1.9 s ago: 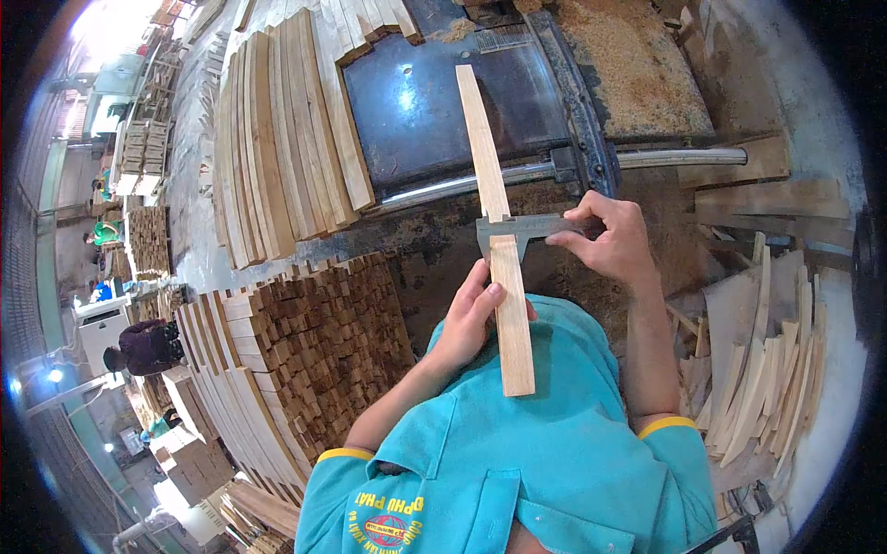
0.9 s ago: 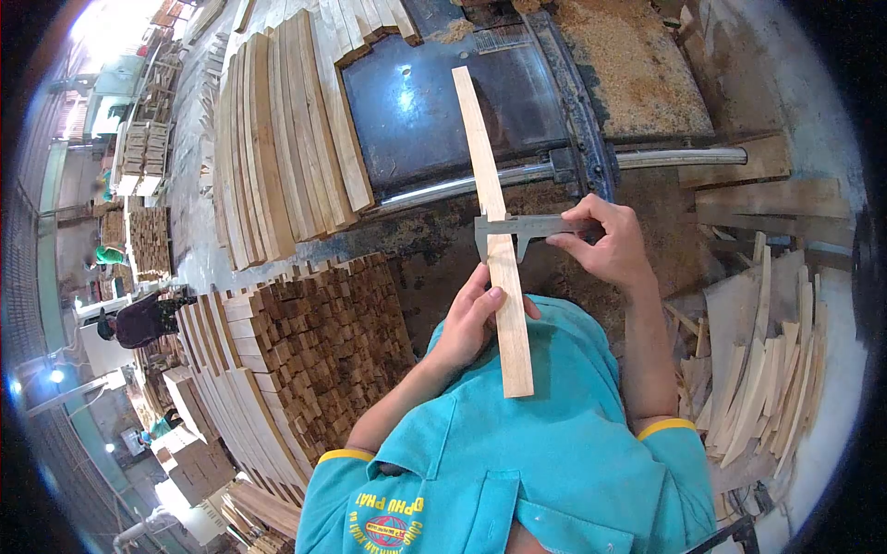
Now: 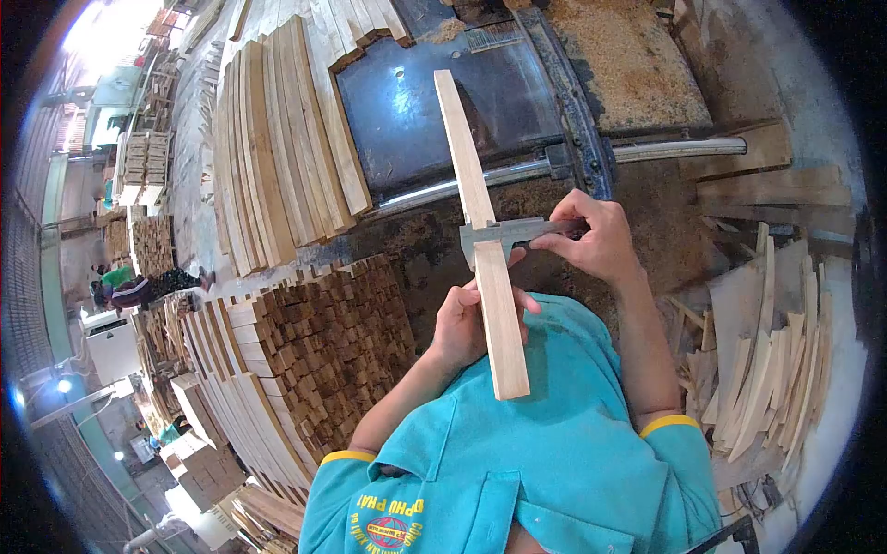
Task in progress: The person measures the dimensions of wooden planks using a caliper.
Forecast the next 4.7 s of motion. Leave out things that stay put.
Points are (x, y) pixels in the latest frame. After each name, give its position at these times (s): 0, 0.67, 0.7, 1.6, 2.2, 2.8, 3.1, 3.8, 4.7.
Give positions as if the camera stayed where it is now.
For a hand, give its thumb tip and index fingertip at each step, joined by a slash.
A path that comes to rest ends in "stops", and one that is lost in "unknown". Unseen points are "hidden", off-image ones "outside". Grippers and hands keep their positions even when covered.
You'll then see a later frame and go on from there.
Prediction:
metal vernier caliper: (520, 231) (521, 229) (521, 228) (533, 215) (531, 217) (524, 220) (524, 222) (522, 222) (534, 219)
left hand: (479, 291)/(519, 254) (479, 290)/(520, 252) (480, 290)/(520, 252) (504, 282)/(517, 259) (504, 286)/(520, 268) (493, 287)/(513, 268) (494, 288)/(508, 270) (496, 291)/(495, 259) (505, 289)/(501, 252)
right hand: (535, 245)/(561, 220) (534, 245)/(565, 221) (535, 245)/(566, 221) (546, 230)/(577, 207) (544, 232)/(579, 209) (537, 237)/(571, 212) (538, 236)/(574, 214) (537, 238)/(571, 214) (549, 236)/(583, 216)

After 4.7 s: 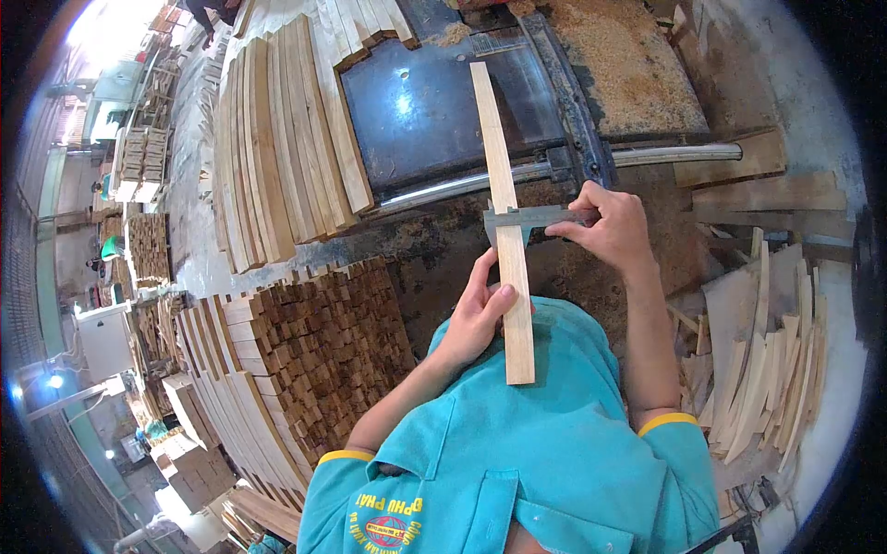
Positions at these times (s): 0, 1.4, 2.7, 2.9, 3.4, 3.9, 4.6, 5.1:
long pale wooden plank: (506, 211) (508, 210) (503, 211) (504, 162) (520, 210) (526, 207) (523, 209) (504, 208)
metal vernier caliper: (538, 216) (540, 217) (563, 171) (548, 196) outside outside outside (567, 178)
left hand: (511, 282)/(505, 247) (514, 284)/(508, 248) (503, 285)/(512, 256) (515, 285)/(507, 247) (532, 281)/(522, 271) (546, 276)/(537, 271) (532, 273)/(535, 271) (498, 268)/(525, 256)
right hand: (552, 232)/(585, 214) (552, 232)/(586, 213) (564, 209)/(572, 183) (584, 256)/(488, 247) (531, 461)/outside outside outside (584, 212)/(588, 176)

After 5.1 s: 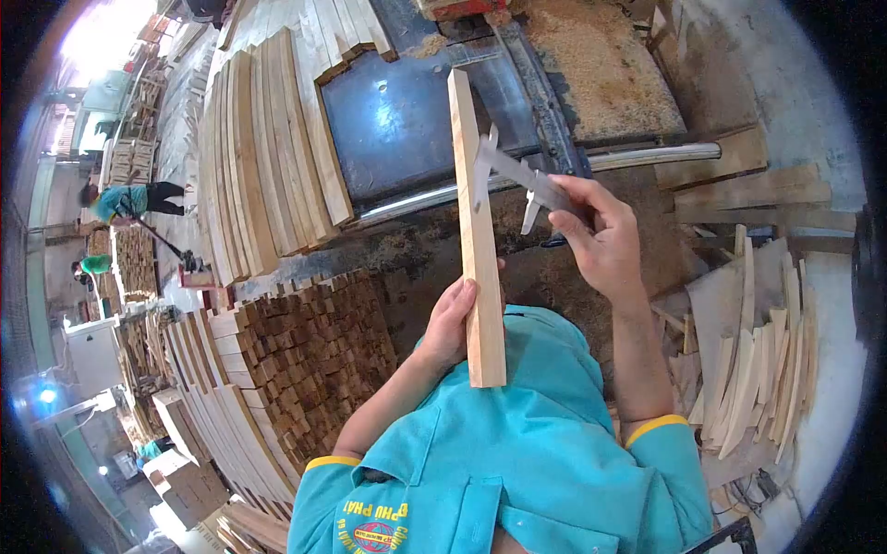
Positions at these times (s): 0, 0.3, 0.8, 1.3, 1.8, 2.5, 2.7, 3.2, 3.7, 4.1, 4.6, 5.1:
long pale wooden plank: (475, 216) (473, 221) (479, 220) (488, 219) (494, 218) (496, 215) (495, 215) (497, 215) (489, 215) stops
metal vernier caliper: (534, 183) (509, 222) (513, 233) (526, 224) (526, 222) (524, 221) (524, 220) (525, 221) (531, 208) (523, 222) stops
left hand: (470, 275)/(499, 263) (455, 275)/(497, 264) (464, 282)/(507, 266) (486, 282)/(510, 267) (517, 286)/(505, 278) (523, 288)/(509, 278) (522, 288)/(509, 276) (518, 288)/(509, 277) (495, 274)/(522, 259) (498, 277)/(522, 260) stops
right hand: (552, 215)/(555, 180) (544, 240)/(541, 209) (536, 247)/(547, 227) (548, 243)/(555, 222) (556, 233)/(544, 206) (552, 233)/(543, 205) (551, 233)/(542, 205) (552, 233)/(544, 206) (559, 222)/(556, 196) (546, 232)/(546, 205) stops

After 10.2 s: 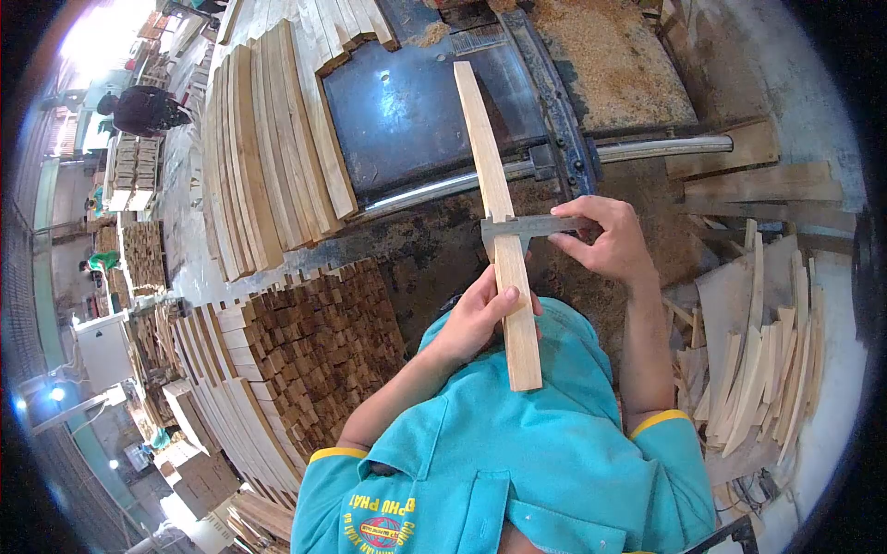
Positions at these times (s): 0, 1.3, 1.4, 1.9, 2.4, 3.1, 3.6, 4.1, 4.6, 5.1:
long pale wooden plank: (502, 215) (527, 213) (531, 208) (536, 161) (531, 133) (528, 108) (524, 91) (508, 50) (484, 14) (471, 4)
metal vernier caliper: (538, 224) (596, 220) (599, 221) (624, 236) (631, 253) (626, 252) (627, 247) (617, 212) (579, 171) (550, 176)
left hand: (517, 283)/(527, 257) (546, 289)/(532, 257) (544, 289)/(533, 255) (554, 237)/(541, 202) (556, 214)/(521, 171) (559, 210)/(533, 164) (565, 247)/(540, 171) (540, 164)/(516, 98) (519, 100)/(493, 45) (503, 50)/(473, 12)
right hand: (557, 237)/(559, 212) (611, 235)/(621, 214) (613, 236)/(623, 216) (635, 253)/(648, 237) (643, 269)/(654, 254) (635, 269)/(648, 253) (634, 265)/(648, 249) (624, 230)/(638, 216) (588, 187)/(601, 172) (554, 193)/(571, 183)

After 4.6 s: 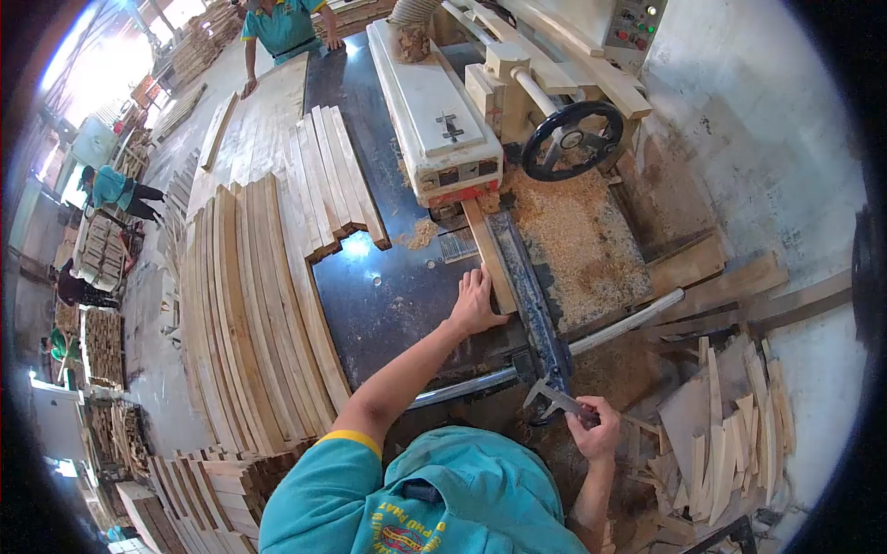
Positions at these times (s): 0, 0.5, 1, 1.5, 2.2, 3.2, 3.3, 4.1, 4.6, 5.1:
long pale wooden plank: (485, 247) (477, 225) (283, 47) stops
metal vernier caliper: (564, 402) (541, 406) (554, 352) (548, 336) (543, 335) (539, 325) (534, 323) (525, 324) (541, 328) (544, 329)
left hand: (506, 318)/(485, 264) (492, 265)/(465, 220) (449, 313)/(442, 285) (284, 355)/(241, 321) (315, 233)/(315, 195) (335, 184)/(335, 179) stops
right hand: (571, 414)/(581, 400) (544, 420)/(557, 409) (552, 363)/(565, 357) (548, 349)/(562, 346) (547, 351)/(559, 345) (538, 343)/(556, 339) (532, 341)/(551, 339) (521, 336)/(540, 334) (540, 343)/(554, 340) (544, 343)/(558, 340)

